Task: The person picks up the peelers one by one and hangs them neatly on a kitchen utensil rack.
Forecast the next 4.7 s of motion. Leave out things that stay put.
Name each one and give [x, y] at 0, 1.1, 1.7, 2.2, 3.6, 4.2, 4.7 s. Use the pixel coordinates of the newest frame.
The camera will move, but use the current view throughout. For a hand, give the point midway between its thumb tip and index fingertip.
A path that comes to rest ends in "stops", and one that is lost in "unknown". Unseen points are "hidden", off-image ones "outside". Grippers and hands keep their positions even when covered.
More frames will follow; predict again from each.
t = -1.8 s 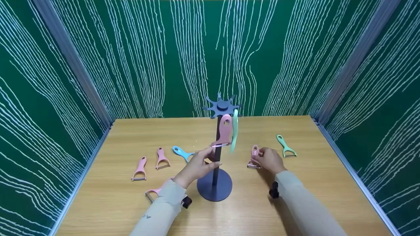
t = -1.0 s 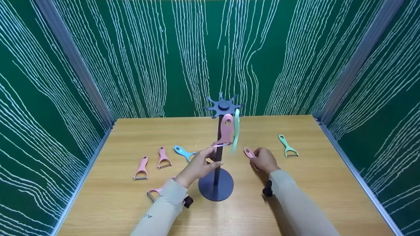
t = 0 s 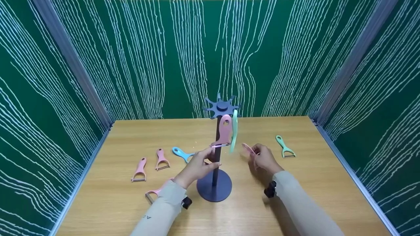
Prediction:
pink peeler: [251, 151] [250, 146] [248, 142] [246, 136] [251, 118] [243, 117] [239, 124]
right hand: [259, 152] [258, 145] [256, 140] [254, 134] [260, 116] [252, 115] [246, 125]

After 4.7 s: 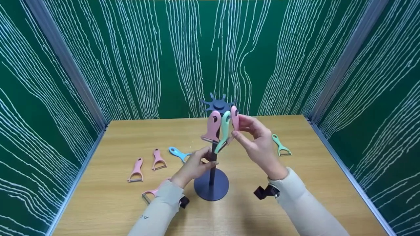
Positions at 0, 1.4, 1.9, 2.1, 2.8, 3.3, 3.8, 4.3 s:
right hand: [243, 123] [266, 121] [275, 121] [277, 121] [283, 126] [286, 130] [288, 138] [286, 145]

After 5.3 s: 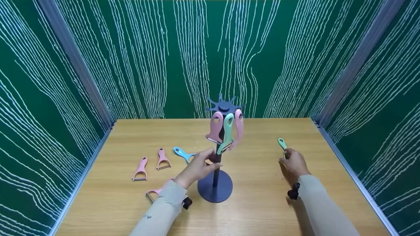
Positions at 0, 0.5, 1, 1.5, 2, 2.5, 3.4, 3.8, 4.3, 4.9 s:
green peeler: [285, 149] [287, 154] [286, 153] [285, 158] [284, 158] [283, 155] [275, 147] [272, 146] [269, 143] [263, 140]
right hand: [291, 154] [295, 157] [293, 154] [293, 159] [293, 157] [290, 152] [281, 145] [278, 143] [275, 139] [271, 135]

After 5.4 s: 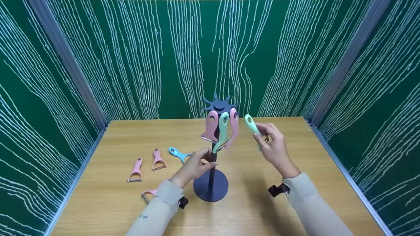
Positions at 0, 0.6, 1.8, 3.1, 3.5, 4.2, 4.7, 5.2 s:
green peeler: [255, 130] [255, 123] [249, 114] [235, 113] stops
left hand: [226, 159] [225, 159] [225, 160] [225, 160] [224, 159] [225, 160] [214, 156] [196, 156]
right hand: [262, 128] [262, 121] [257, 113] [241, 115] [242, 115] [247, 129] [241, 144] [230, 157]

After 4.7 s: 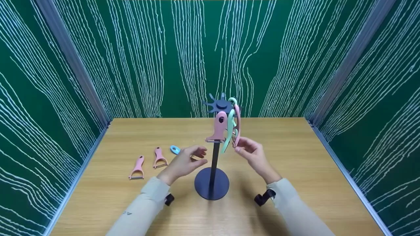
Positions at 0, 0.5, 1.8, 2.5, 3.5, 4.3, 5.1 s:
pink peeler: [156, 188] [156, 188] [156, 188] [160, 188] [161, 187] [163, 180] [161, 165]
left hand: [216, 154] [198, 155] [170, 180] [170, 187] [169, 189] [173, 179] [174, 163]
right hand: [243, 143] [232, 155] [218, 162] stops

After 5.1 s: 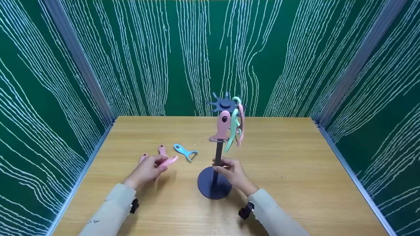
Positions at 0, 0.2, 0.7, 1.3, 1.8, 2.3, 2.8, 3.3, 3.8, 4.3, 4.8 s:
pink peeler: [163, 165] [164, 158] [166, 153] [170, 145] [174, 140] [177, 135] [180, 132] [183, 132] [187, 131] [190, 128] [196, 123]
left hand: [177, 162] [178, 155] [179, 150] [183, 144] [186, 140] [189, 136] [193, 133] [196, 132] [200, 131] [203, 128] [208, 124]

